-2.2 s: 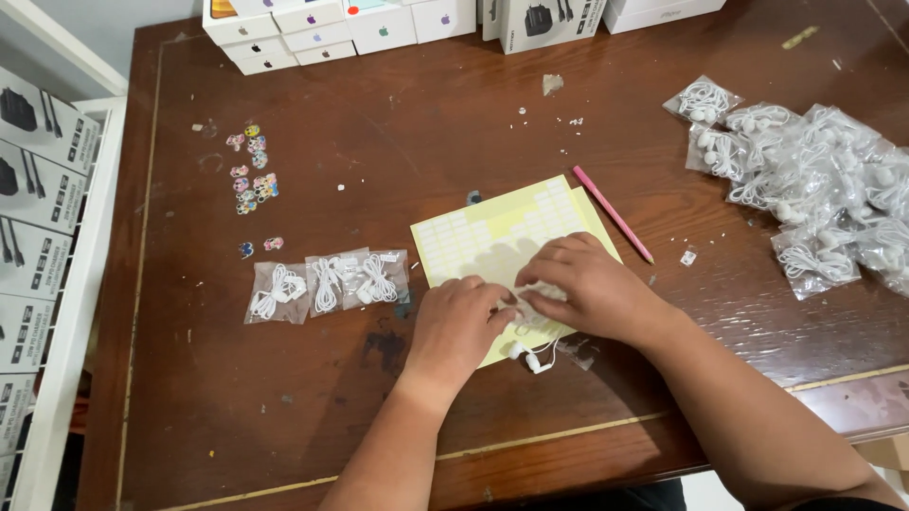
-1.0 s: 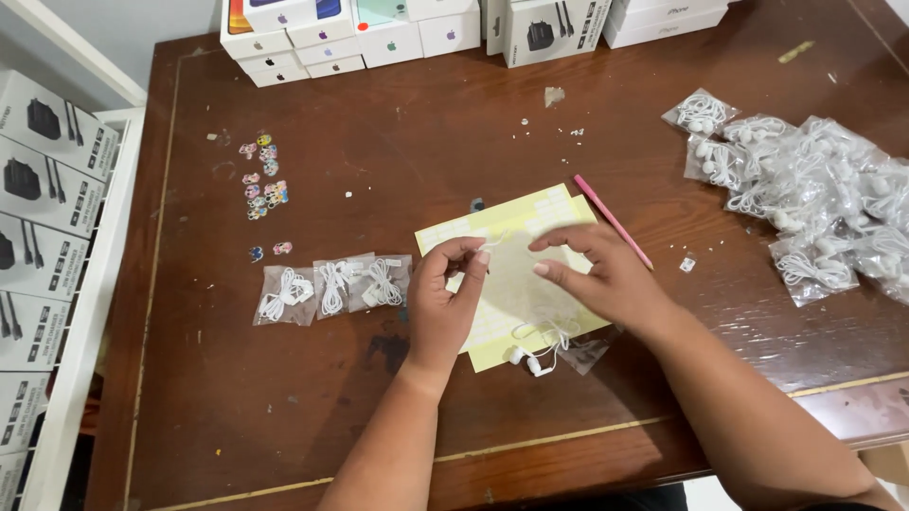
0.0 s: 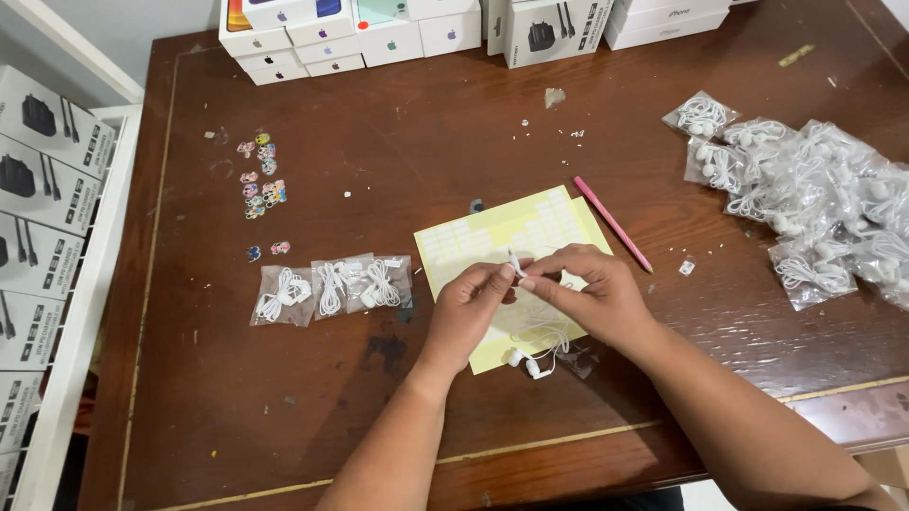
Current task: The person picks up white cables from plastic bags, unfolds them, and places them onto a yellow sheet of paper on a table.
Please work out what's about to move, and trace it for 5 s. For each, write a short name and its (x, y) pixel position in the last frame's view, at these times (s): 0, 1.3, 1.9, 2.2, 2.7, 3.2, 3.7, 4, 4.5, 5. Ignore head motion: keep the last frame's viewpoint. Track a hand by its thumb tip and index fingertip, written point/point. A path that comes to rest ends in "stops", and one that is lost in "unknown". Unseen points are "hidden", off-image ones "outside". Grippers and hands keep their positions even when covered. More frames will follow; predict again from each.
left hand: (511, 266)/(519, 267) (501, 267)/(496, 256) (407, 240)/(414, 229) (389, 238)/(397, 229) (392, 240)/(400, 230) (505, 269)/(454, 251) (474, 255)/(420, 224) (457, 251)/(409, 222) (457, 247)/(437, 229) (471, 254)/(406, 217)
right hand: (517, 286)/(520, 273) (512, 288)/(514, 288) (519, 284)/(506, 287) (514, 286)/(507, 283) (518, 294)/(520, 287) (535, 281)/(538, 273) (525, 278)/(508, 281) (515, 290)/(511, 290) (510, 292)/(510, 287) (523, 273)/(514, 276)

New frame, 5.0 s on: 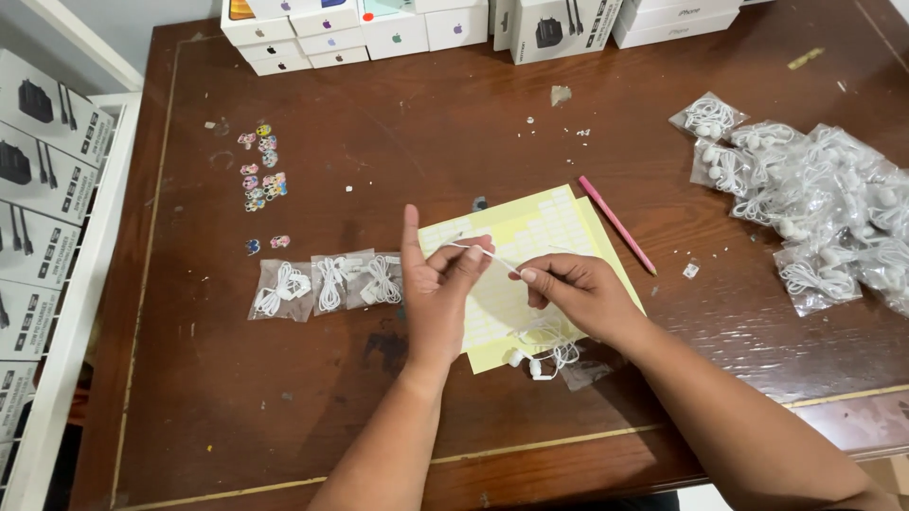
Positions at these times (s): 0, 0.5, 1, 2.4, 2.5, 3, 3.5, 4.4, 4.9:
white wired earphones: (531, 312) (530, 308) (530, 306) (529, 310) (527, 292) (519, 292) (521, 284) (505, 272) (500, 285)
left hand: (475, 252)/(409, 213) (515, 273)/(422, 218) (509, 269)/(424, 211) (453, 241)/(410, 223) (508, 271)/(430, 229) (446, 244)/(404, 216) (511, 269)/(436, 214) (515, 278)/(449, 228) (452, 247)/(441, 229)
right hand: (526, 272)/(517, 275) (528, 272)/(520, 272) (521, 279)/(514, 268) (526, 275)/(522, 274) (528, 269)/(525, 268) (520, 289)/(514, 303) (521, 286)/(520, 284) (517, 294)/(530, 290) (510, 312)/(530, 305)

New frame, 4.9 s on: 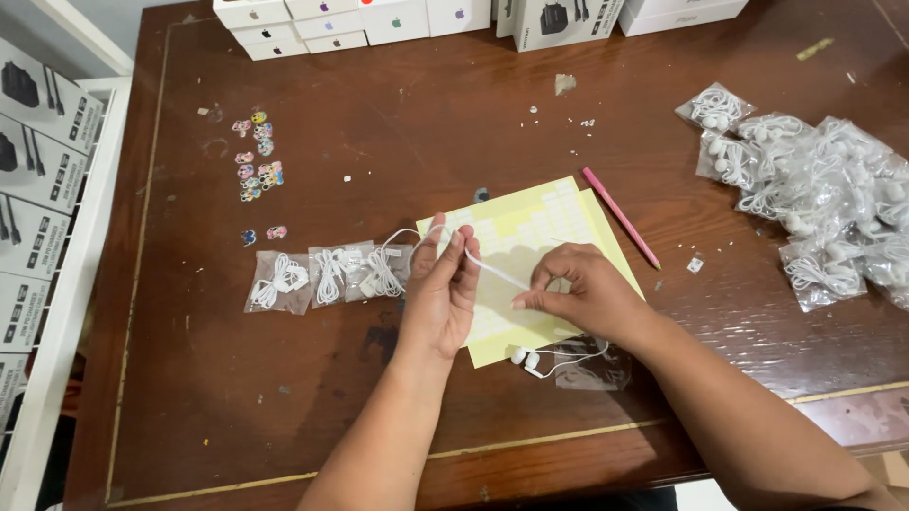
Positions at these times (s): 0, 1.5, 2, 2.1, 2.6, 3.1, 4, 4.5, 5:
white wired earphones: (503, 278) (514, 269) (493, 268) (492, 266) (508, 256) (505, 248) (497, 252) stops
left hand: (454, 239)/(443, 220) (515, 265)/(464, 207) (433, 235)/(383, 210) (432, 234)/(382, 210) (517, 265)/(461, 218) (496, 251)/(435, 204) (504, 254)/(439, 208) (527, 272)/(444, 215) (526, 268)/(493, 218)
right hand: (513, 306)/(534, 299) (530, 276)/(527, 292) (529, 284)/(523, 303) (532, 280)/(529, 287) (533, 272)/(532, 263) (532, 272)/(529, 279) (521, 284)/(516, 295) (527, 278)/(510, 276) (532, 270)/(542, 239)

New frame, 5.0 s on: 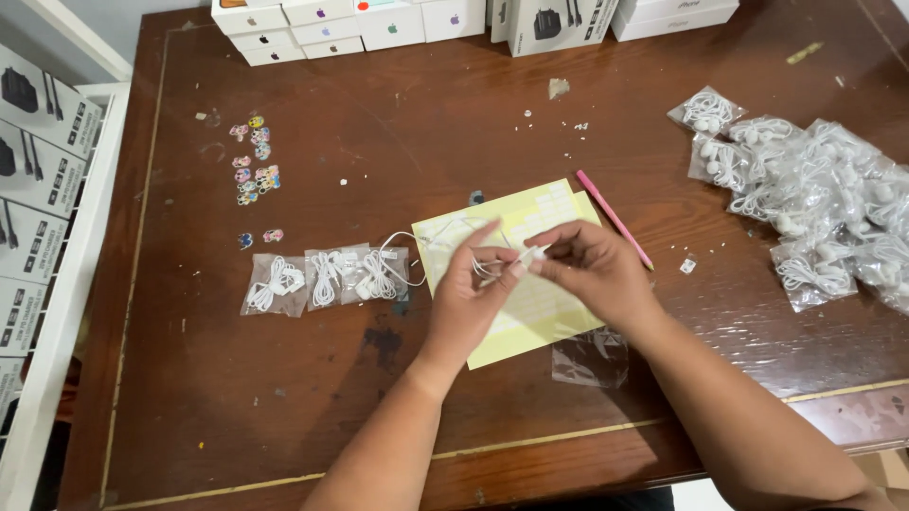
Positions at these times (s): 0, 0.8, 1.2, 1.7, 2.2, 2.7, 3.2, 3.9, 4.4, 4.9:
white wired earphones: (491, 258) (487, 252) (482, 252) (485, 252) (468, 251) (476, 246) (477, 244) (468, 245) (475, 252) (508, 263)
left hand: (518, 269)/(486, 221) (517, 273)/(495, 227) (521, 272)/(492, 225) (514, 285)/(494, 218) (494, 258)/(454, 214) (522, 269)/(524, 249) (523, 272)/(520, 260) (521, 277)/(520, 243) (431, 258)/(430, 222) (489, 253)/(495, 234)
right hand: (524, 271)/(533, 240) (532, 263)/(544, 247) (537, 259)/(536, 250) (560, 230)/(565, 213) (508, 283)/(511, 270) (520, 274)/(524, 253) (527, 263)/(522, 264) (531, 261)/(529, 255) (539, 246)/(542, 236) (530, 289)/(538, 223)

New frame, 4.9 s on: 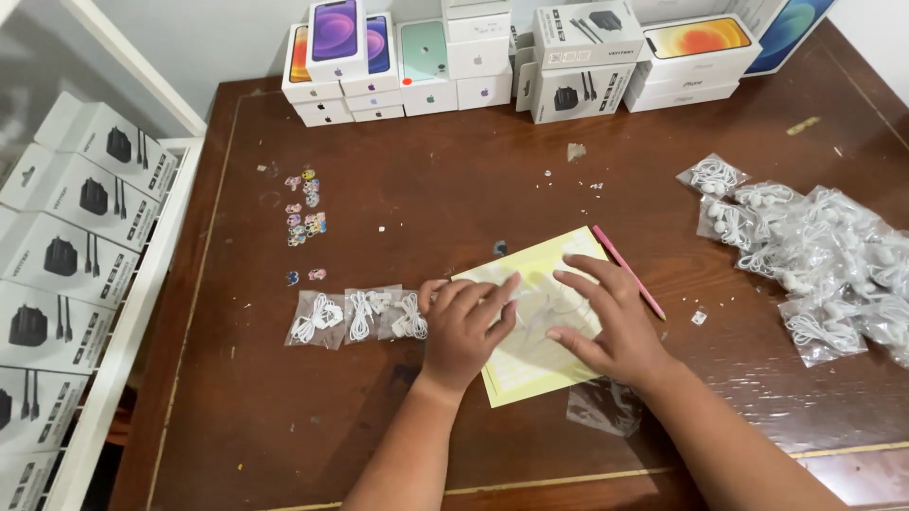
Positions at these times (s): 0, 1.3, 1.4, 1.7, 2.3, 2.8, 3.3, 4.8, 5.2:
white wired earphones: (528, 309) (549, 318) (551, 318) (542, 325) (545, 324) (537, 333) (534, 311) (548, 323) (550, 326)
left hand: (511, 300)/(517, 283) (527, 317)/(544, 299) (532, 320)/(550, 301) (522, 311)/(538, 292) (541, 320)/(543, 312) (546, 322)/(548, 314) (528, 303)/(536, 300) (547, 318)/(540, 311) (543, 318)/(540, 310)
right hand: (547, 334)/(555, 275) (572, 288)/(570, 279) (563, 301)/(566, 278) (553, 327)/(552, 297) (552, 311)/(552, 300) (545, 325)/(542, 310) (513, 352)/(522, 340) (555, 309)/(562, 300) (553, 330)/(556, 292)

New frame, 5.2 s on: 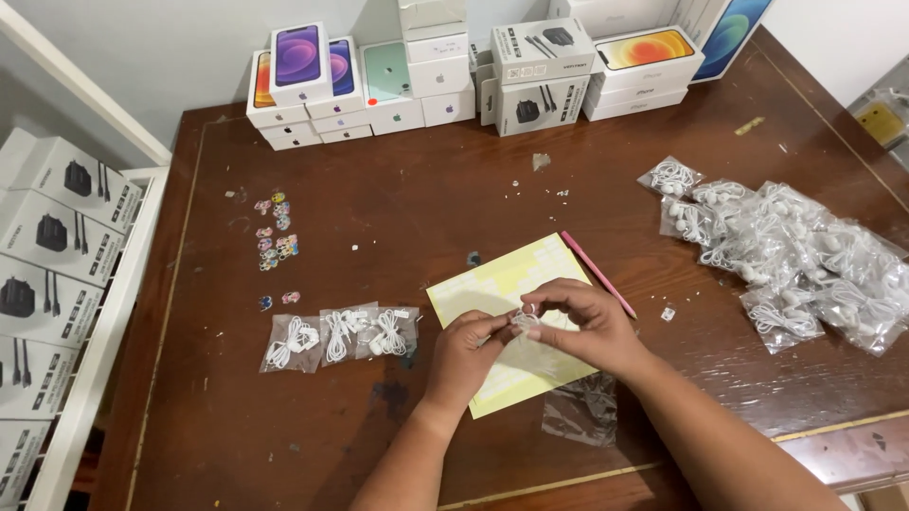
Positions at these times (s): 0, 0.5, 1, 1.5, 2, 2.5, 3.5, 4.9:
white wired earphones: (523, 332) (523, 337) (524, 335) (475, 306) (516, 321) (518, 318) (506, 312) (522, 326)
left hand: (516, 324)/(513, 317) (521, 329)/(519, 329) (519, 332)/(520, 335) (448, 284)/(464, 281) (491, 305)/(502, 311) (509, 325)/(514, 320) (501, 312)/(499, 315) (518, 329)/(521, 334)
right hand: (525, 336)/(526, 297) (527, 326)/(523, 309) (530, 323)/(522, 321) (504, 347)/(506, 332) (534, 316)/(537, 307) (516, 318)/(527, 308) (512, 332)/(519, 295) (525, 308)/(533, 299)

